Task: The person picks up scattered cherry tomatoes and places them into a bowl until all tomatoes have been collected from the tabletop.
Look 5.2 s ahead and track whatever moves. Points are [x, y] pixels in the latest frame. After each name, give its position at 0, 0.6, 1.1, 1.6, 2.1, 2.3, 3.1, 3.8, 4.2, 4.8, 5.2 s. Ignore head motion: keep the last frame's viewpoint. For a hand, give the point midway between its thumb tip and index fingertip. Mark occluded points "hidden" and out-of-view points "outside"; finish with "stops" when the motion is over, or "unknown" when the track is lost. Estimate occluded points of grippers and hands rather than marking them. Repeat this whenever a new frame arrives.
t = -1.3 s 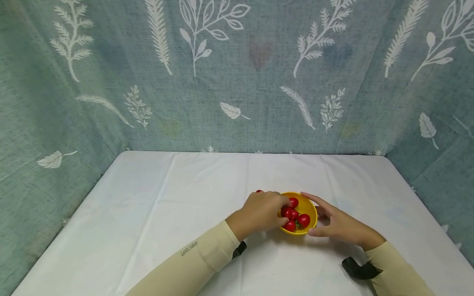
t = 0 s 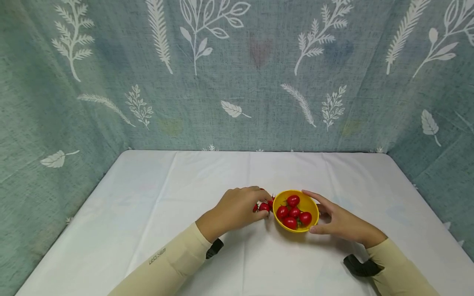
red cherry tomato: [255, 208] [255, 208] [254, 208] [255, 210] [255, 211] [255, 209] [265, 195] [288, 204] [290, 207] [293, 210] [292, 212]
left hand: [260, 208] [243, 212] [245, 210] [247, 211] [247, 212] [247, 211] [255, 198] [278, 205] [280, 207] [281, 209] [270, 197]

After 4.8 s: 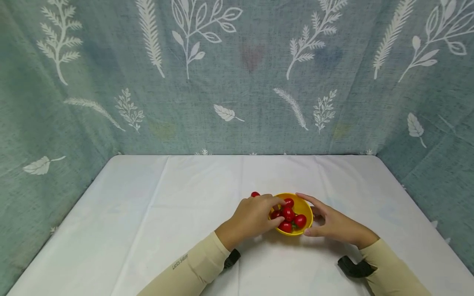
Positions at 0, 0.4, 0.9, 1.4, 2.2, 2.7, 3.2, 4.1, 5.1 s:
red cherry tomato: [255, 195] [255, 195] [255, 195] [255, 199] [253, 200] [253, 202] [251, 207] [261, 193] [274, 204]
left hand: [275, 212] [264, 200] [252, 197] [247, 201] [244, 202] [246, 204] [244, 209] [254, 194] [266, 205]

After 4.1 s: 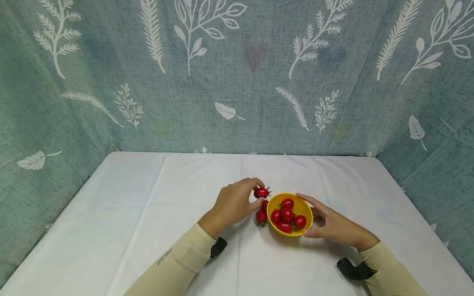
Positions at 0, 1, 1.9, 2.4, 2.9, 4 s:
red cherry tomato: [261, 193] [274, 204] stops
left hand: [254, 194] [266, 205] [266, 208] [261, 203] [255, 214] [251, 219]

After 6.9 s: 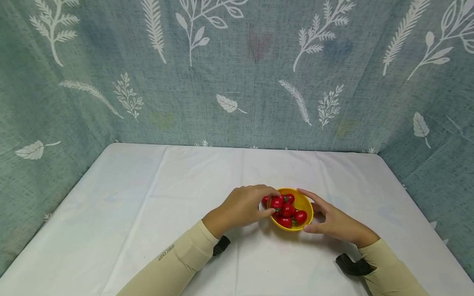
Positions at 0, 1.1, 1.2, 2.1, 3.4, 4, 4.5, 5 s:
red cherry tomato: [276, 203] [279, 210] [278, 211] stops
red cherry tomato: [265, 201] [265, 201] [265, 201] [265, 201] [263, 208] [263, 212] [263, 216] [259, 207]
left hand: [268, 205] [270, 210] [270, 210] [262, 196] [255, 208] [253, 214] [254, 218] [249, 210]

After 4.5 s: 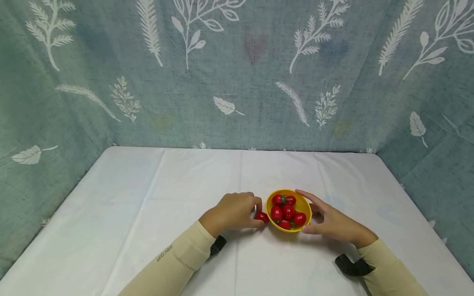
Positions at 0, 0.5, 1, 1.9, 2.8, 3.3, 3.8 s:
red cherry tomato: [261, 217] [257, 209] [256, 194] [271, 199] [274, 205] [276, 208] [276, 209]
left hand: [252, 219] [248, 212] [246, 197] [262, 203] [264, 206] stops

